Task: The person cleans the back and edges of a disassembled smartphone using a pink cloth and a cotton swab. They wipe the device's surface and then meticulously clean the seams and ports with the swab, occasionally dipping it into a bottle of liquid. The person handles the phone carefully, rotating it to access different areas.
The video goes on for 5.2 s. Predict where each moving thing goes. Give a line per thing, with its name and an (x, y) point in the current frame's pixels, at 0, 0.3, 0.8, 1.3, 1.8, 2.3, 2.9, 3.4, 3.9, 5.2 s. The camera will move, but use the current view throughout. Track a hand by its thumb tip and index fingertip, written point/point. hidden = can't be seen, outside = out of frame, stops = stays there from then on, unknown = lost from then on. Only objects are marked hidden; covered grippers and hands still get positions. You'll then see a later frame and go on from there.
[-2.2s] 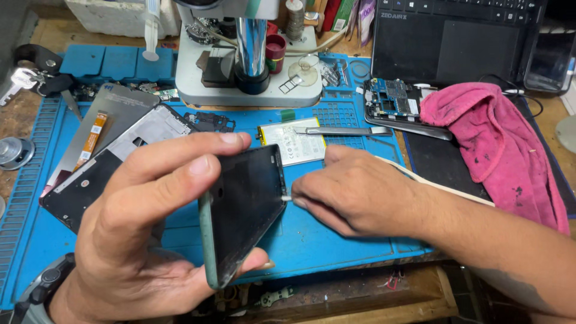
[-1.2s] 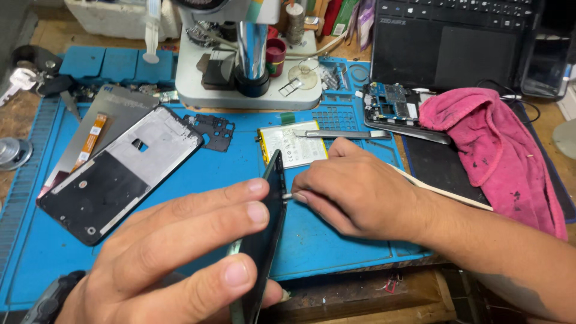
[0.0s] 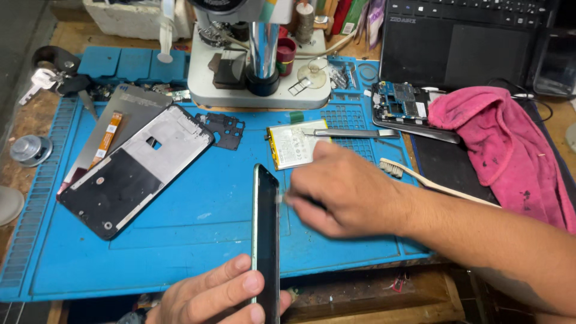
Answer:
green phone back cover with black interior: (265, 248) (268, 249) (272, 249) (272, 239) (273, 247) (272, 242) (270, 243) (269, 241) (260, 237) (278, 223)
cotton swab: (284, 198) (283, 225) (286, 219) (284, 230) (283, 238) (282, 216) (282, 183) (284, 179) (286, 188) (293, 244)
left hand: (282, 303)/(263, 306) (282, 302)/(262, 309) (285, 299)/(265, 304) (285, 299)/(264, 307) (287, 294)/(269, 306) (288, 294)/(272, 307) (275, 314)/(263, 307) (295, 309)/(265, 296) (287, 298)/(239, 303) (288, 297)/(273, 308)
right hand: (293, 214)/(308, 209) (293, 222)/(312, 216) (295, 227)/(310, 222) (298, 251)/(321, 240) (303, 245)/(301, 234) (294, 233)/(309, 226) (290, 191)/(306, 190) (290, 186)/(298, 181) (295, 193)/(303, 186) (312, 266)/(317, 256)

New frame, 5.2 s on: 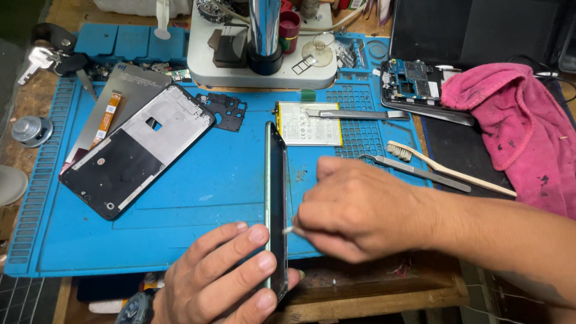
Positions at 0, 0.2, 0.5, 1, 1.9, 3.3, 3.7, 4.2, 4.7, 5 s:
green phone back cover with black interior: (276, 209) (277, 211) (276, 212) (275, 213) (272, 215) (257, 202) (274, 202) stops
cotton swab: (292, 229) (290, 248) (291, 256) (290, 286) (288, 290) (289, 258) (292, 262) (292, 215) (297, 170) (296, 171)
left hand: (288, 282)/(270, 293) (288, 281)/(270, 292) (289, 283)/(270, 295) (270, 288)/(270, 290) (265, 278)/(254, 260) (228, 252)/(227, 228) (267, 269)/(247, 265) (290, 268)/(251, 280) (292, 270)/(253, 282) (292, 266)/(251, 278)
right hand: (312, 251)/(316, 241) (314, 261)/(324, 249) (316, 277)/(325, 266) (315, 299)/(332, 288) (311, 304)/(330, 285) (311, 286)/(325, 270) (316, 278)/(328, 265) (311, 232)/(326, 224) (313, 201)/(321, 196) (310, 199)/(325, 196)

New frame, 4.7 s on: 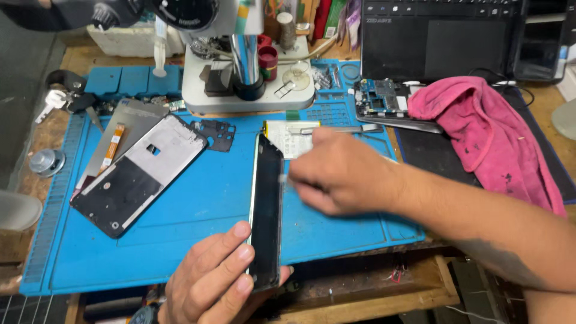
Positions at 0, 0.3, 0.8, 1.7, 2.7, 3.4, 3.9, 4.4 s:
green phone back cover with black interior: (266, 211) (264, 210) (264, 208) (245, 214) (285, 250) (278, 246) stops
cotton swab: (285, 179) (284, 180) (289, 160) (315, 114) (292, 162) (318, 111) (345, 97) (319, 171)
left hand: (286, 272)/(246, 278) (285, 267)/(245, 275) (279, 272)/(238, 278) (148, 149)/(228, 110) (227, 178)/(280, 157) (221, 186)/(280, 157) (215, 187)/(274, 153) (216, 190)/(288, 168)
right hand: (302, 206)/(308, 201) (299, 205)/(312, 201) (298, 180)/(301, 176) (326, 119)/(314, 117) (296, 166)/(295, 158) (325, 116)/(314, 108) (356, 77)/(339, 94) (316, 183)/(318, 165)

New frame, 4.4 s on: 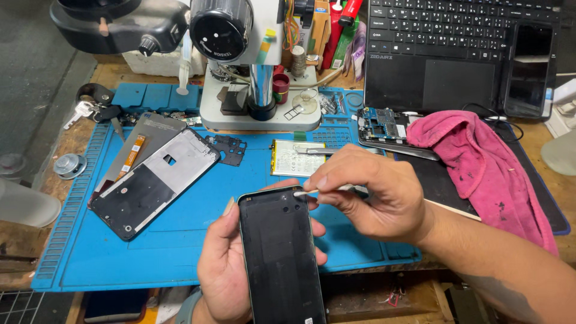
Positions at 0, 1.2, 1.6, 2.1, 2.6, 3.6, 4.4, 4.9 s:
green phone back cover with black interior: (281, 259) (279, 258) (280, 257) (282, 261) (282, 263) (281, 260) (287, 261) (268, 209)
cotton swab: (326, 189) (322, 204) (318, 202) (312, 205) (311, 209) (328, 190) (323, 181) (309, 181)
left hand: (228, 201)/(296, 185) (225, 204)/(291, 186) (225, 202)/(291, 185) (231, 202)/(296, 190) (231, 202)/(299, 190) (229, 203)/(292, 183) (234, 196)/(284, 169) (333, 268)/(215, 174)
right hand: (323, 200)/(325, 183) (315, 210)/(313, 198) (320, 204)/(307, 198) (309, 209)/(304, 202) (309, 208)/(304, 202) (325, 195)/(323, 184) (308, 187)/(308, 184) (320, 143)/(332, 166)

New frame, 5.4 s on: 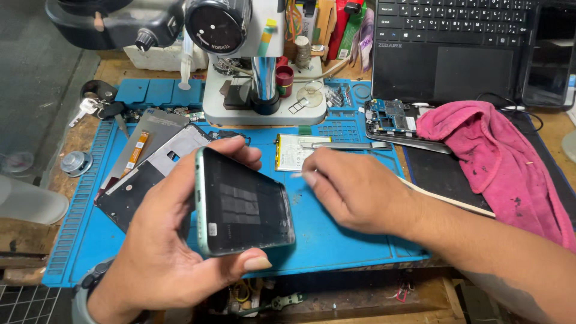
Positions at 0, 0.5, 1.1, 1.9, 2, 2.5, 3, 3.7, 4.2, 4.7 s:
green phone back cover with black interior: (243, 202) (240, 192) (245, 210) (248, 202) (242, 194) (243, 192) (241, 189) (215, 193) (195, 218) (294, 229)
cotton swab: (302, 174) (287, 199) (285, 196) (283, 188) (280, 182) (283, 188) (279, 194) (284, 184) (357, 114) hidden
left hand: (263, 259)/(233, 139) (259, 251)/(201, 129) (266, 267)/(221, 164) (265, 252)/(223, 148) (264, 248)/(217, 140) (264, 247)/(213, 137) (264, 238)/(208, 128) (221, 235)/(188, 127) (243, 249)/(152, 135) (302, 266)/(348, 229)
right hand: (308, 181)/(308, 171) (314, 201)/(289, 189) (316, 203)/(292, 192) (304, 200)/(289, 186) (305, 200)/(289, 185) (301, 199)/(287, 186) (303, 207)/(285, 193) (304, 201)/(290, 187) (370, 113)/(368, 107) unknown

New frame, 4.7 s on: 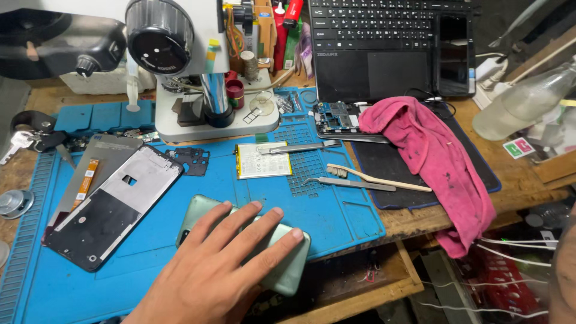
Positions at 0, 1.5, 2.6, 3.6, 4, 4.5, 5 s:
green phone back cover with black interior: (245, 243) (282, 272) stops
cotton swab: hidden (438, 261) (362, 245) (353, 249) (354, 252) (357, 252) (364, 258)
clear glass bottle with pink cap: (527, 102) outside (271, 251) (248, 247) (246, 250) (252, 251) (256, 256)
left hand: (260, 277)/(294, 233) (354, 315)/(378, 260) (237, 262)/(242, 205) (220, 261)/(239, 220) (221, 263)/(239, 224) (226, 267)/(244, 226) (232, 267)/(246, 232)

